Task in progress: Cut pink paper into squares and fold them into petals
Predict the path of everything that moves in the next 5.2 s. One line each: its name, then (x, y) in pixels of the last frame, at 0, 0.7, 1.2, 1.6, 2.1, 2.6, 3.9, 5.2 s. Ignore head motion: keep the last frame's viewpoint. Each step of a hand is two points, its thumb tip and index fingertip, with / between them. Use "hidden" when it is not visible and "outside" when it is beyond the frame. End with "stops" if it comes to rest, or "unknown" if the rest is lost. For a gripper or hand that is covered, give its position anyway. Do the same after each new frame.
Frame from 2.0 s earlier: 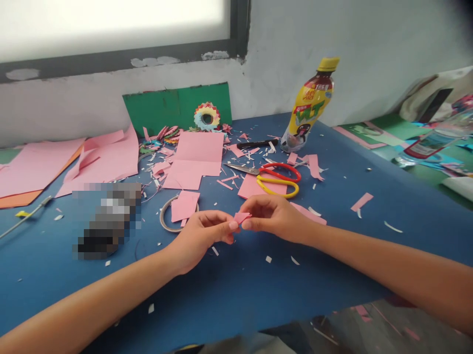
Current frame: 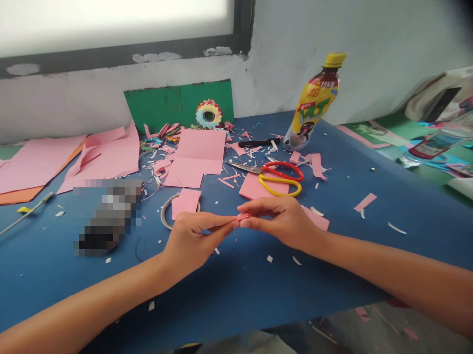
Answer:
folded pink paper petal: (242, 217) (243, 219) (237, 206) (240, 210) (240, 213) (222, 218) stops
red and yellow scissors: (264, 171) (264, 171) (264, 171) (264, 171) (264, 171) (258, 170) (254, 165) (266, 179)
pink paper square: (187, 202) (187, 202) (187, 202) (187, 202) (187, 202) (185, 206) (177, 195) (186, 199)
left hand: (234, 225)/(241, 221) (240, 225)/(242, 226) (233, 209)/(235, 212) (236, 215)/(239, 220) (234, 216)/(240, 230) (185, 201)/(186, 196) (181, 199)/(172, 199) (208, 192)/(211, 201)
right hand: (241, 224)/(235, 214) (243, 220)/(241, 227) (240, 227)/(239, 205) (240, 215)/(237, 208) (247, 212)/(238, 206) (266, 182)/(258, 177) (266, 178)/(268, 166) (258, 191)/(277, 184)

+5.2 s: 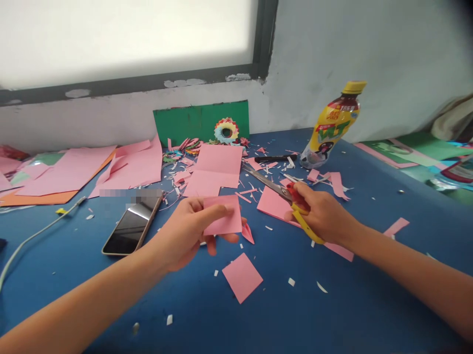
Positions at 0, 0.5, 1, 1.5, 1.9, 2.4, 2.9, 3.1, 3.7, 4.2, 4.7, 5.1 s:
red and yellow scissors: (290, 198) (290, 203) (296, 207) (299, 205) (301, 205) (299, 205) (297, 207) (297, 207) (296, 211) (294, 212) stops
pink paper square: (222, 214) (222, 216) (225, 220) (227, 222) (231, 223) (231, 224) (233, 227) (233, 227) (232, 229) (235, 231) (236, 230) (237, 234)
left hand: (236, 207)/(236, 216) (238, 211)/(242, 213) (233, 222)/(240, 231) (237, 223)/(239, 235) (237, 225)/(240, 239) (240, 227)/(241, 241) (242, 227)/(242, 242) (242, 228)/(244, 243) (240, 230)/(246, 243) (240, 232)/(245, 248) stops
right hand: (279, 207)/(299, 201) (281, 214)/(304, 207) (286, 213)/(312, 200) (287, 212)/(319, 200) (293, 202)/(324, 201) (288, 210)/(317, 196) (287, 211)/(315, 197) (286, 213)/(314, 196) (285, 214)/(311, 202) (282, 218)/(311, 204) (283, 217)/(312, 204) (283, 219)/(307, 203)

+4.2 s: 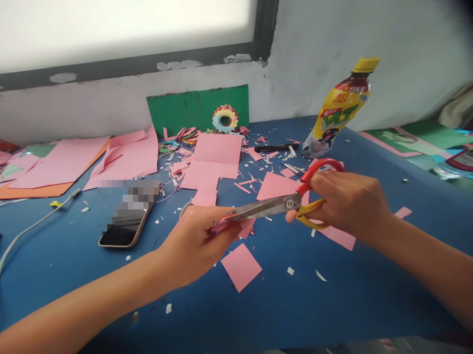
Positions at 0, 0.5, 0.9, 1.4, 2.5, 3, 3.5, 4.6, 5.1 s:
red and yellow scissors: (296, 202) (296, 201) (296, 204) (297, 194) (280, 183) (281, 183) (281, 179) (317, 201) (313, 204)
pink paper square: (234, 222) (235, 221) (236, 225) (239, 225) (234, 216) (227, 219) (235, 248) (238, 232) (232, 237)
left hand: (239, 223)/(244, 239) (243, 224)/(247, 236) (243, 224)/(247, 237) (249, 220)/(258, 235) (231, 194)/(256, 214) (226, 196)/(258, 215) (235, 220)/(286, 245) (246, 234)/(273, 228) (238, 237)/(267, 230)
right hand: (284, 208)/(314, 194) (285, 208)/(315, 193) (284, 209)/(310, 192) (286, 199)/(313, 196) (284, 191)/(286, 180) (283, 192)/(285, 181) (283, 191)/(286, 177) (303, 207)/(321, 189) (303, 200)/(326, 192)

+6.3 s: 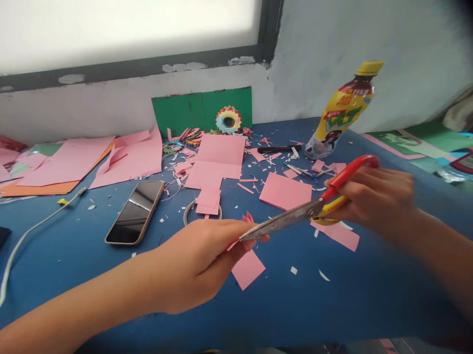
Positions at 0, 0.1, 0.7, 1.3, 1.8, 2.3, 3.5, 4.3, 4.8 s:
red and yellow scissors: (317, 207) (315, 210) (315, 211) (312, 212) (310, 216) (309, 216) (304, 218) (301, 194) (305, 202)
left hand: (251, 239)/(268, 246) (249, 243)/(269, 251) (248, 244)/(270, 251) (249, 247)/(271, 254) (248, 252)/(271, 257) (245, 252)/(270, 257) (248, 250)/(267, 256) (243, 236)/(268, 213) (236, 237)/(257, 222)
right hand: (308, 199)/(330, 196) (307, 202)/(328, 197) (306, 201)/(326, 198) (305, 200)/(322, 198) (304, 208)/(318, 201) (301, 212)/(316, 199) (302, 216)/(315, 206) (294, 205)/(310, 192) (298, 208)/(314, 198)

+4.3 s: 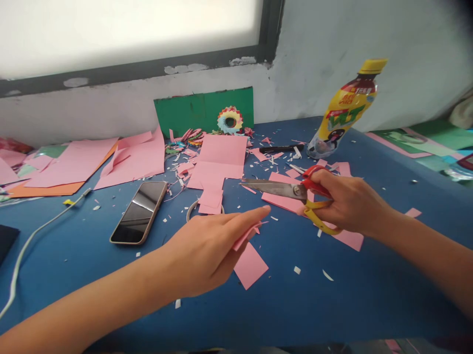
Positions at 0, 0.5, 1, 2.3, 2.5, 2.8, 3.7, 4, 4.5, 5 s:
red and yellow scissors: (304, 194) (309, 202) (306, 201) (304, 214) (307, 215) (307, 222) (305, 231) stops
pink paper square: (246, 237) (245, 243) (249, 273) (235, 292) (236, 293) (239, 299) (244, 316) stops
left hand: (246, 235)/(271, 212) (240, 237)/(261, 221) (249, 253)/(247, 247) (232, 285)/(244, 306) (233, 284)/(243, 304) (236, 287)/(246, 307) (243, 295)/(241, 316) stops
right hand: (297, 204)/(314, 192) (302, 208)/(318, 197) (301, 207)/(316, 201) (298, 225)/(315, 209) (302, 231)/(316, 213) (302, 237)/(315, 217) (300, 243)/(309, 226) (301, 240)/(308, 226) (302, 242)/(312, 224) (303, 237)/(321, 227)

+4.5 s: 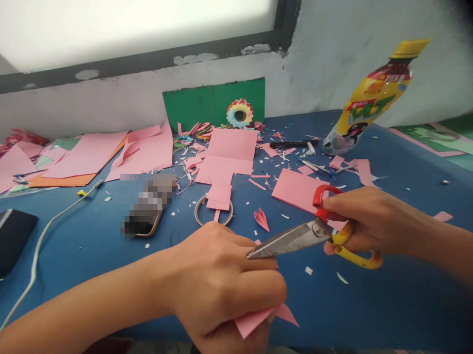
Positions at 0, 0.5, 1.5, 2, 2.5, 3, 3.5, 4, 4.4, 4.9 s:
red and yellow scissors: (324, 229) (322, 229) (317, 212) (320, 222) (321, 223) (320, 223) (321, 220) (321, 220) (319, 223) (319, 223)
left hand: (256, 298)/(256, 323) (259, 299)/(256, 321) (265, 300)/(253, 311) (253, 298)/(249, 311) (257, 307)/(249, 312) (263, 301)/(245, 310) (253, 301)/(246, 311) (257, 301)/(248, 313) (262, 297)/(250, 310) (261, 293)/(249, 305)
right hand: (318, 243)/(330, 225) (320, 238)/(340, 228) (314, 231)/(321, 209) (316, 234)/(318, 216) (318, 237)/(330, 221) (319, 238)/(332, 222) (320, 235)/(343, 221) (318, 236)/(326, 215) (316, 237)/(326, 221) (319, 237)/(336, 223)

